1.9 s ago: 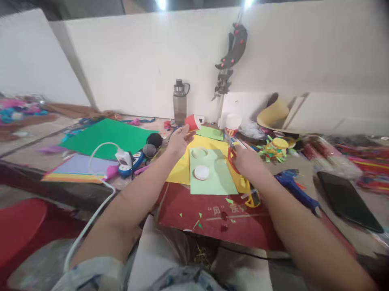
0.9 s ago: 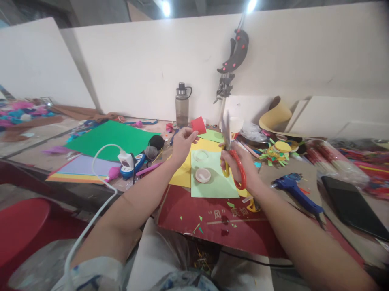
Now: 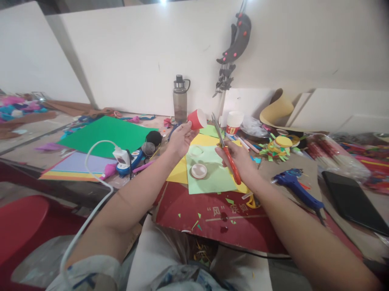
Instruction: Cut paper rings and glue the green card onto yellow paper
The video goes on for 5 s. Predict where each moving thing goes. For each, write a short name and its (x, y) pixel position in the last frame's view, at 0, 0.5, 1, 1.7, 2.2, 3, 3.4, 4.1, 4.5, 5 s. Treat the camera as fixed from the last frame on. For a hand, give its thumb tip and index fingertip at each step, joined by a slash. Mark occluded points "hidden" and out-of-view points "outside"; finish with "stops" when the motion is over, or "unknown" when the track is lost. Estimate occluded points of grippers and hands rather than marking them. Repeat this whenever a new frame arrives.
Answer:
red paper cup piece: (196, 120) (206, 128) (216, 136) (192, 117) (196, 121) (197, 122) (197, 122) (197, 126) stops
red and yellow handled scissors: (226, 149) (234, 142) (234, 143) (226, 152) (222, 155) stops
left hand: (192, 119)/(189, 125) (203, 127)/(201, 123) (214, 136)/(211, 134) (188, 117)/(189, 121) (196, 120)/(190, 122) (198, 123)/(188, 122) (200, 123)/(193, 129) (204, 126)/(197, 133) stops
right hand: (214, 148)/(217, 150) (218, 142)/(224, 136) (218, 142)/(223, 138) (211, 150)/(218, 156) (211, 154)/(216, 160) (210, 156)/(218, 164) (210, 156)/(218, 164) (207, 158)/(217, 164) stops

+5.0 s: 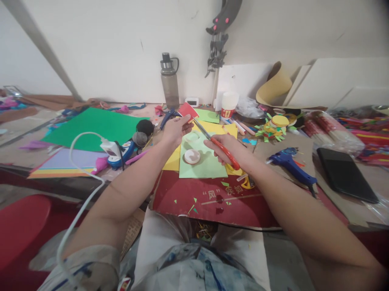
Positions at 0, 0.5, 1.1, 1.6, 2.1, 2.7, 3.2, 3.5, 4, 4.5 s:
left hand: (193, 113)/(189, 119) (192, 111)/(188, 117) (193, 110)/(188, 118) (191, 111)/(188, 118) (192, 110)/(189, 118) (192, 110)/(188, 118) (192, 111)/(187, 119) (192, 110)/(187, 118) (191, 109)/(187, 116) (186, 108)/(181, 119)
right hand: (199, 143)/(208, 149) (203, 145)/(211, 149) (202, 144)/(211, 149) (203, 145)/(212, 148) (203, 143)/(213, 148) (200, 141)/(210, 150) (204, 143)/(209, 150) (208, 144)/(212, 150) (206, 143)/(212, 148) (201, 140)/(213, 146)

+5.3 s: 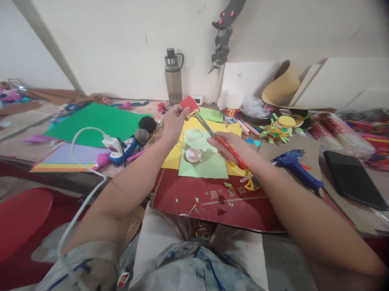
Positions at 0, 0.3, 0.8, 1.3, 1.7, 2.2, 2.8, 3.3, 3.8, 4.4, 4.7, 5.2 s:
red paper cup piece: (189, 106) (189, 105) (191, 106) (191, 108) (193, 109) (194, 110) (198, 112) stops
left hand: (188, 108)/(184, 114) (189, 107)/(184, 113) (196, 111)/(189, 113) (196, 111)/(192, 113) (198, 111)/(190, 114) (198, 110)/(188, 114) (203, 110)/(193, 116) (200, 106)/(191, 115) (201, 107)/(193, 115) (201, 107)/(195, 115) (202, 110)/(194, 117) (201, 107)/(194, 115)
right hand: (203, 140)/(219, 147) (203, 140)/(218, 148) (203, 139)/(219, 148) (202, 139)/(220, 148) (201, 138)/(218, 148) (200, 138)/(215, 148) (201, 136)/(215, 147) (200, 137)/(213, 146) (202, 137)/(211, 147) (204, 136)/(211, 146) (206, 135)/(210, 144) (202, 136)/(215, 146)

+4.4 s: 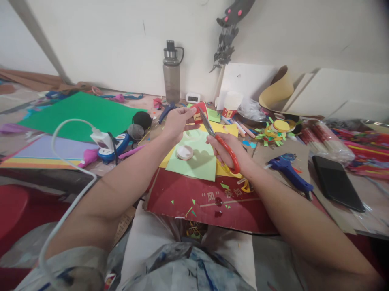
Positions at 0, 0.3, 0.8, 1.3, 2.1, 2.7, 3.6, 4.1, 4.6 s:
left hand: (201, 106)/(194, 113) (201, 109)/(194, 115) (201, 106)/(193, 113) (196, 104)/(190, 111) (194, 106)/(191, 110) (196, 105)/(190, 111) (195, 107)/(193, 111) (192, 102)/(191, 107) (197, 100)/(189, 110)

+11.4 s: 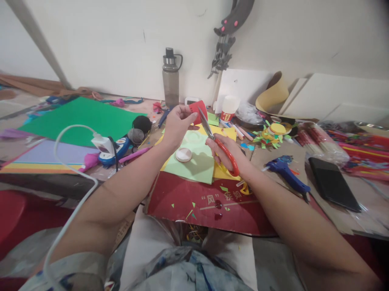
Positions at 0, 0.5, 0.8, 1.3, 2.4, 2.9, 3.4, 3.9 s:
left hand: (200, 112)/(191, 112) (202, 114)/(192, 116) (201, 111)/(194, 116) (195, 107)/(191, 111) (196, 107)/(191, 112) (195, 106)/(189, 111) (202, 112)/(196, 117) (198, 105)/(197, 113)

